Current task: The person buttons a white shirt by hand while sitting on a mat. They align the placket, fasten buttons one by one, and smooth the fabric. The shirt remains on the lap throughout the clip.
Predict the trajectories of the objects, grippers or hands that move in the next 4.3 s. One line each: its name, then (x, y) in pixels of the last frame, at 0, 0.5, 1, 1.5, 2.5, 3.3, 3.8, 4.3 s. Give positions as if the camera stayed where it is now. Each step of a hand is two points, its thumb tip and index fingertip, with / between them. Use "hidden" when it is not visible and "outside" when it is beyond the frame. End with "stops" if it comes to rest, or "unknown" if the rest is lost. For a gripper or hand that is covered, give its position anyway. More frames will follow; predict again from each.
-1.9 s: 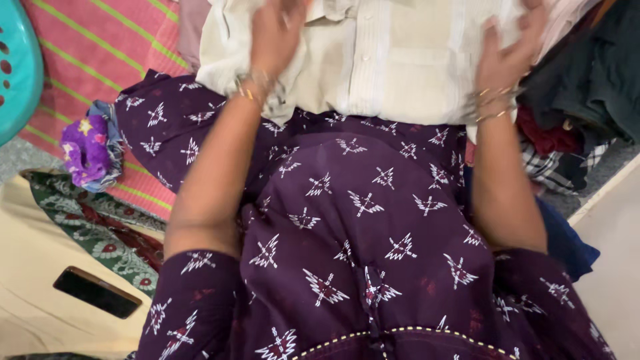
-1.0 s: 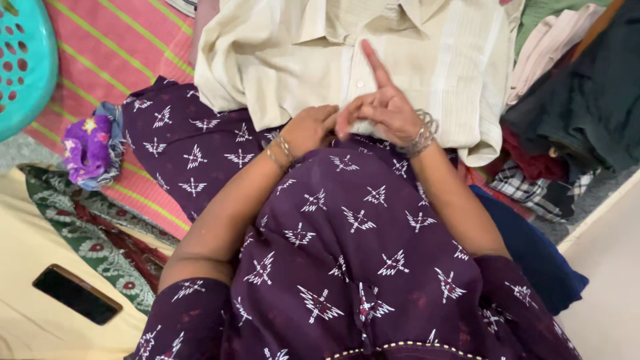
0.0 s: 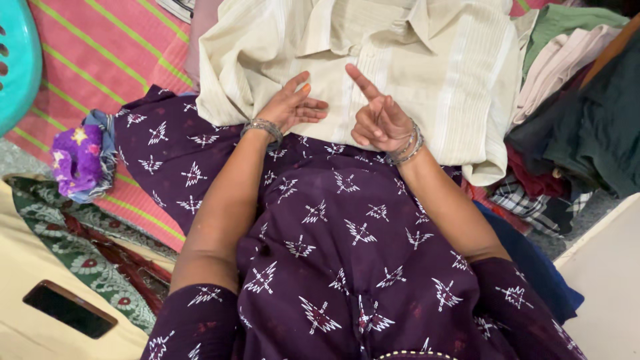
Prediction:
left hand: (307, 84)/(306, 74) (307, 84)/(308, 76) (306, 82)/(312, 77) (305, 81)/(312, 78) (307, 82)/(318, 88) (307, 84)/(317, 90) (283, 69)/(307, 76) (259, 61)/(289, 58)
right hand: (392, 94)/(350, 68) (388, 92)/(352, 64) (379, 95)/(349, 65) (377, 96)/(355, 59) (359, 112)/(356, 109) (357, 113)/(351, 106) (380, 82)/(368, 57) (388, 76)/(369, 55)

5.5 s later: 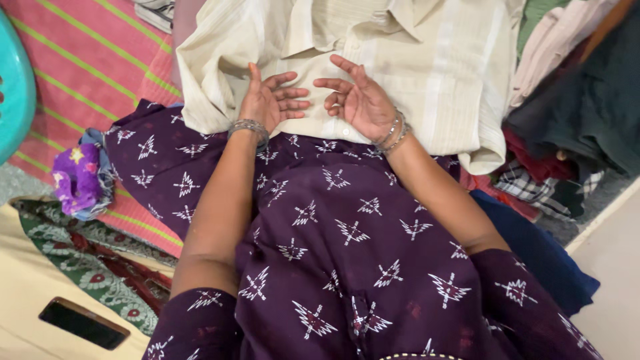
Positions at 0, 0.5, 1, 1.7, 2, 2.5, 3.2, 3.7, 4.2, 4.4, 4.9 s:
cream striped button-up shirt: (348, 72) (348, 72) (348, 72) (348, 72) (348, 72) (348, 72) (348, 72) (353, 58) (345, 70) (341, 69) (349, 92)
left hand: (247, 64)/(296, 76) (252, 65)/(295, 79) (258, 67)/(296, 83) (258, 69)/(297, 84) (258, 69)/(297, 84) (257, 71)/(293, 88) (288, 79)/(294, 87) (301, 28)/(302, 27) (317, 18)/(313, 9) (316, 21)/(318, 11) (361, 111)/(365, 103)
right hand: (362, 67)/(332, 59) (341, 88)/(325, 76) (338, 98)/(325, 88) (334, 106)/(323, 93) (334, 107)/(322, 95) (342, 102)/(334, 90) (427, 27)/outside (435, 26)/outside (374, 34)/(371, 22) (379, 33)/(372, 35) (404, 94)/(409, 96)

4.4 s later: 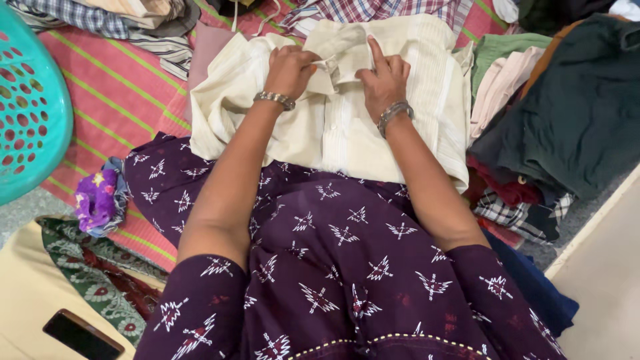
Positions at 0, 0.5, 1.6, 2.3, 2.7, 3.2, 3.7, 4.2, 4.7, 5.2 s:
cream striped button-up shirt: (335, 102) (342, 120) (335, 127) (327, 127) (323, 127) (321, 129) (323, 128) (324, 126) (324, 127) (323, 134)
left hand: (315, 68)/(318, 61) (353, 138)/(356, 132) (332, 130)/(324, 124) (341, 146)/(333, 140) (339, 145)/(334, 141) (346, 151)/(338, 145) (343, 147)/(337, 146) (344, 146)/(339, 151) (341, 150)/(338, 145) (338, 151)/(334, 149)
right hand: (367, 78)/(362, 79) (388, 125)/(392, 126) (384, 123)/(382, 115) (357, 142)/(356, 135) (357, 141)/(354, 136) (355, 143)/(349, 134) (356, 142)/(350, 135) (359, 140)/(352, 137) (349, 150)/(348, 136) (344, 157)/(342, 150)

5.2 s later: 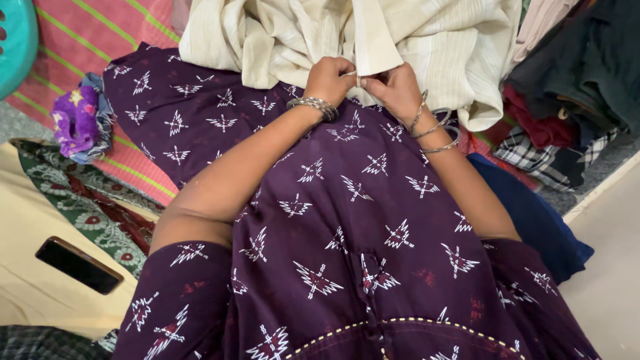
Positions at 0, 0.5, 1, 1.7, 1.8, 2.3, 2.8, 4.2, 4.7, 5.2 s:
cream striped button-up shirt: (348, 42) (347, 40) (345, 35) (353, 25) (352, 26) (350, 41) (348, 43) (349, 38) stops
left hand: (357, 76)/(352, 75) (360, 78)/(354, 76) (352, 81)/(351, 79) (352, 79)/(351, 75) (352, 80)/(352, 76) (356, 83)/(354, 76) (354, 86)/(351, 78) (354, 88)/(349, 83) (350, 79)/(346, 76) (350, 78)/(344, 64)

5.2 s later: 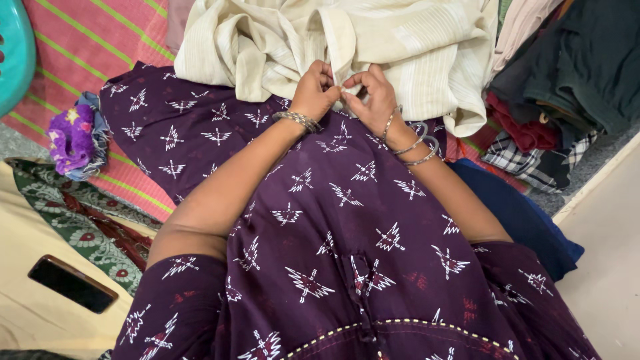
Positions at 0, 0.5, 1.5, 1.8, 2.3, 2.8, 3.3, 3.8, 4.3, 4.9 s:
cream striped button-up shirt: (337, 48) (338, 48) (336, 51) (336, 52) (335, 50) (337, 40) (342, 44) (343, 40) (344, 37) (346, 42)
left hand: (339, 89)/(333, 75) (341, 93)/(333, 75) (341, 92)/(332, 71) (342, 91)/(333, 70) (346, 90)/(337, 70) (347, 91)/(347, 71) (319, 67)/(320, 51) (319, 81)/(322, 55) (313, 79)/(323, 72) (331, 76)/(342, 49)
right hand: (346, 95)/(351, 86) (348, 98)/(355, 93) (351, 93)/(351, 86) (352, 92)/(351, 84) (359, 85)/(357, 81) (359, 85)/(357, 74) (400, 102)/(393, 102) (485, 27)/(475, 19) (436, 30)/(426, 23) (496, 46)/(499, 43)

